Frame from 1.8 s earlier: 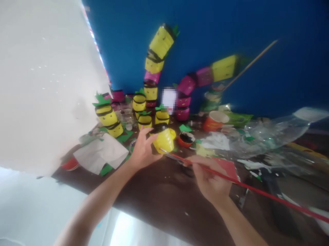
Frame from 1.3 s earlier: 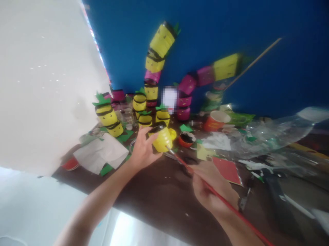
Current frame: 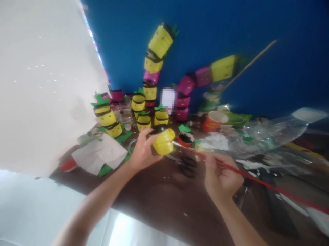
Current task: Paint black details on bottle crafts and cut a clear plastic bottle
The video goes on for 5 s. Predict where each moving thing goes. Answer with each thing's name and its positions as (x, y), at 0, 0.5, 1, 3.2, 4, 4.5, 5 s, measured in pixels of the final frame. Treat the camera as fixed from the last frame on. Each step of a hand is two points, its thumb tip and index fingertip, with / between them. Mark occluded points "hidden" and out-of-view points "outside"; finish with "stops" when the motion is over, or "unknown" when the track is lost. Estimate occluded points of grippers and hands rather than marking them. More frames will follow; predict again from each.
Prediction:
yellow painted bottle cup with black rim: (162, 141) (163, 141) (165, 143) (168, 146) (165, 142) stops
long red paintbrush: (242, 174) (242, 161) hidden (249, 158) (228, 191) (184, 199) (200, 196)
left hand: (162, 150)/(157, 135) (165, 152)/(156, 136) (166, 155)/(158, 138) (167, 158)/(161, 141) (165, 153)/(160, 138) (164, 152)/(160, 136) (163, 151)/(158, 135)
right hand: (208, 155)/(202, 155) (219, 151)/(213, 154) unknown

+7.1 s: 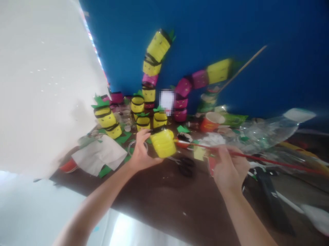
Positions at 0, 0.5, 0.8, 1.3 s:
yellow painted bottle cup with black rim: (162, 142) (166, 146) stops
long red paintbrush: (241, 154) (232, 152) (235, 152) (238, 154)
left hand: (163, 155)/(148, 133) (165, 159)/(153, 137) stops

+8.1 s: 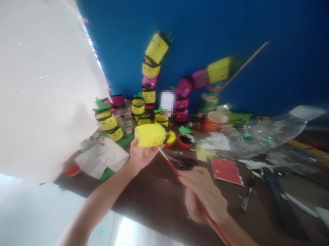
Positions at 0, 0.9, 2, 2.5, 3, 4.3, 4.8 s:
yellow painted bottle cup with black rim: (152, 135) (147, 132) (150, 135) (152, 140) (154, 142) (156, 149) (156, 150)
long red paintbrush: (194, 195) (231, 181) (213, 146) (222, 190) (216, 190) (225, 199) (223, 196)
left hand: (137, 135)/(150, 128) (133, 132)/(144, 125) (137, 136)/(147, 126) (137, 141)/(148, 131) (140, 144)/(148, 129) (144, 151)/(151, 131) (144, 151)/(151, 129)
right hand: (184, 183)/(177, 178) (204, 153)/(199, 150) (187, 139)/(184, 140) (199, 167)/(202, 170) (198, 170)/(201, 176) (206, 176)/(208, 184) (208, 177)/(209, 185)

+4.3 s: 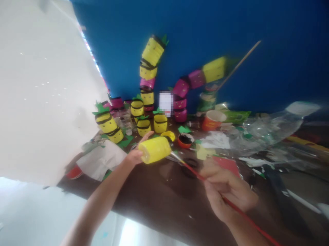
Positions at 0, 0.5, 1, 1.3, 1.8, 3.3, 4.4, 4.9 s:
yellow painted bottle cup with black rim: (155, 150) (155, 150) (155, 149) (154, 149) (155, 151) (148, 140) hidden hidden
long red paintbrush: (222, 196) (221, 193) (223, 197) (226, 197) (219, 193) (208, 190) (187, 196) (193, 198)
left hand: (144, 152)/(151, 132) (144, 152)/(151, 130) (144, 152)/(150, 131) (143, 151)/(148, 130) (143, 153)/(150, 131) (134, 143)/(143, 129) unknown
right hand: (203, 175)/(206, 183) (205, 176)/(206, 183) (205, 178)/(207, 188) (207, 179)/(209, 187) (203, 170)/(203, 177) (195, 172)/(193, 167) (179, 183)/(171, 182) (183, 183)/(178, 183)

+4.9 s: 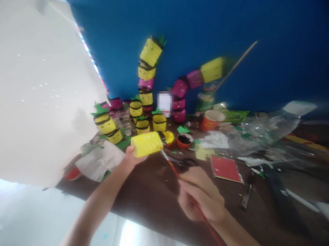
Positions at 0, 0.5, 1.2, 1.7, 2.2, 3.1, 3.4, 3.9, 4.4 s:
yellow painted bottle cup with black rim: hidden (150, 146) (151, 146) (152, 150) (148, 139) (155, 140) (157, 142) (136, 127) (139, 139)
long red paintbrush: (191, 198) (196, 196) (199, 194) (198, 195) (198, 197) (216, 186) (212, 192) (203, 193) (208, 196)
right hand: (181, 184)/(176, 183) (186, 182)/(180, 181) (190, 182)/(186, 180) (188, 181)/(182, 182) (191, 185)/(184, 187) (203, 163)/(202, 162) (198, 169)/(196, 168) (190, 173)/(187, 171) (191, 172)/(189, 171)

